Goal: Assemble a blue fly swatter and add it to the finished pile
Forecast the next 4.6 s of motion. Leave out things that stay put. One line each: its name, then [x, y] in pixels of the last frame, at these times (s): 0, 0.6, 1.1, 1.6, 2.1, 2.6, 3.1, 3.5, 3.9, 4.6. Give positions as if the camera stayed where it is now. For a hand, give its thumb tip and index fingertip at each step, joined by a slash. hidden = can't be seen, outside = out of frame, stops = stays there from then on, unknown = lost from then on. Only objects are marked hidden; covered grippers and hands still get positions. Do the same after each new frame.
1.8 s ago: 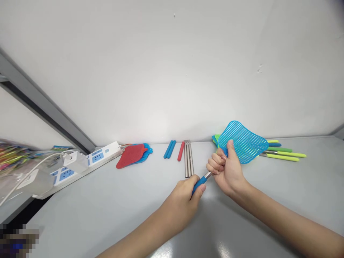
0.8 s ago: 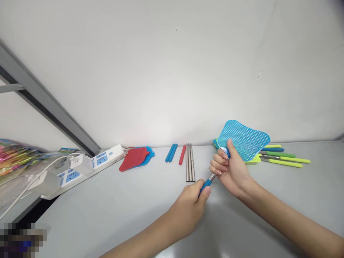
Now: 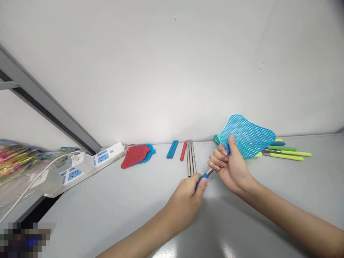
blue fly swatter: [227, 148] [227, 148] [225, 148] [231, 148] [238, 145] [243, 149] [247, 147] [248, 140] [270, 121] [256, 132]
left hand: [206, 179]/[206, 192] [208, 178]/[202, 196] [208, 183]/[208, 200] [207, 181]/[209, 196] [216, 181]/[221, 200] [214, 179]/[215, 190] [227, 183]/[232, 205] [219, 172]/[231, 194] [214, 173]/[218, 195] [211, 178]/[210, 195]
right hand: [234, 136]/[228, 156] [236, 136]/[228, 158] [230, 136]/[226, 158] [242, 136]/[233, 158] [248, 132]/[238, 157] [260, 139]/[242, 157] [259, 134]/[249, 158] [259, 126]/[252, 151] [282, 109]/[273, 130] [257, 122]/[255, 139]

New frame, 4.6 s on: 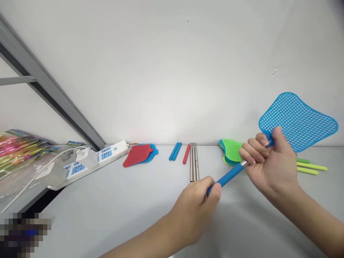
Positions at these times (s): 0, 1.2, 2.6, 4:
blue fly swatter: [270, 139] [250, 151] [166, 153] [170, 160]
left hand: [217, 185]/[214, 203] [227, 191]/[229, 221] [199, 157]/[206, 153] [195, 155]/[207, 152]
right hand: [271, 128]/[268, 146] [240, 144]/[251, 169] [205, 165]/[203, 170] [206, 164]/[206, 175]

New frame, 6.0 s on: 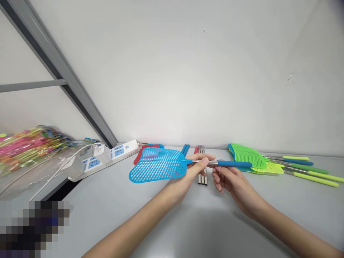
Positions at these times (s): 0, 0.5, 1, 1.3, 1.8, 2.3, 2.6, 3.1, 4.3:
blue fly swatter: [187, 162] [187, 163] [185, 161] [185, 161] [183, 159] [183, 158] [183, 159] [191, 164] [200, 176]
left hand: [206, 160]/[214, 158] [206, 161]/[214, 158] [205, 160]/[213, 157] [204, 157]/[213, 156] [202, 155]/[214, 155] [202, 156]/[217, 157] [203, 158]/[217, 159] [212, 159]/[221, 161] [211, 170]/[211, 191]
right hand: [217, 165]/[215, 173] [213, 166]/[214, 176] [214, 166]/[209, 171] [217, 163]/[219, 175] [220, 163]/[221, 175] [223, 168]/[223, 179] [221, 168]/[224, 177] [228, 160]/[225, 182] [220, 173]/[221, 197]

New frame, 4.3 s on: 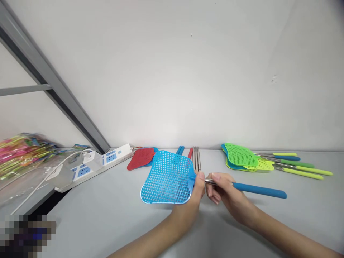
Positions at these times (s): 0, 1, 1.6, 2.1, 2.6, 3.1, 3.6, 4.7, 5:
blue fly swatter: [193, 178] [195, 179] [193, 173] [191, 170] [190, 168] [188, 165] [185, 164] [187, 177] [184, 178]
left hand: [203, 173]/[204, 193] [205, 172]/[209, 198] [201, 167]/[202, 195] [199, 165]/[201, 191] [197, 164]/[198, 190] [196, 161]/[195, 186] [193, 161]/[191, 186] [196, 176]/[199, 191] [199, 180]/[202, 191]
right hand: [212, 175]/[213, 198] [208, 175]/[219, 196] [210, 172]/[222, 191] [210, 169]/[220, 188] [209, 169]/[221, 187] [211, 168]/[221, 185] [210, 167]/[222, 184] [209, 172]/[218, 188] [206, 174]/[214, 192]

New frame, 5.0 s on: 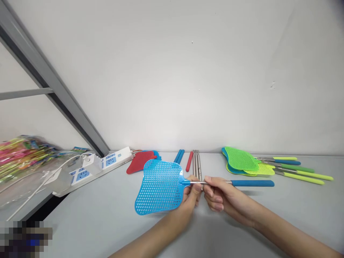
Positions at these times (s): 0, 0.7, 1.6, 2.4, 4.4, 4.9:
blue fly swatter: [184, 182] [182, 188] [184, 185] [185, 188] [182, 188] [181, 190]
left hand: [200, 184]/[203, 196] [200, 181]/[203, 203] [200, 180]/[205, 200] [200, 183]/[197, 201] [197, 182]/[203, 196] [194, 183]/[201, 192]
right hand: [206, 179]/[215, 197] [205, 181]/[210, 203] [205, 183]/[212, 203] [205, 185]/[213, 202] [205, 185]/[213, 203] [205, 183]/[212, 198]

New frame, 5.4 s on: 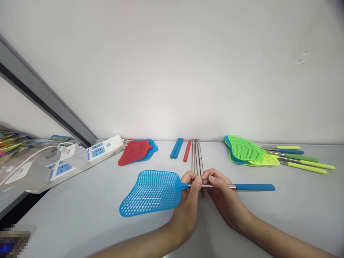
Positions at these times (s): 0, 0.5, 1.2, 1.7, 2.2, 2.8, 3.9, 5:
blue fly swatter: [182, 186] [181, 185] [181, 184] [181, 177] [178, 185] [179, 187] [182, 187] [181, 184]
left hand: [196, 178]/[200, 189] [197, 177]/[200, 189] [204, 178]/[205, 197] [205, 174]/[207, 197] [203, 183]/[204, 199] [204, 174]/[207, 204] [207, 177]/[210, 206] [206, 175]/[203, 196]
right hand: [209, 178]/[206, 182] [209, 178]/[203, 180] [208, 179]/[211, 197] [208, 175]/[214, 196] [204, 180]/[204, 198] [206, 180]/[210, 203] [208, 179]/[217, 204] [207, 178]/[217, 196]

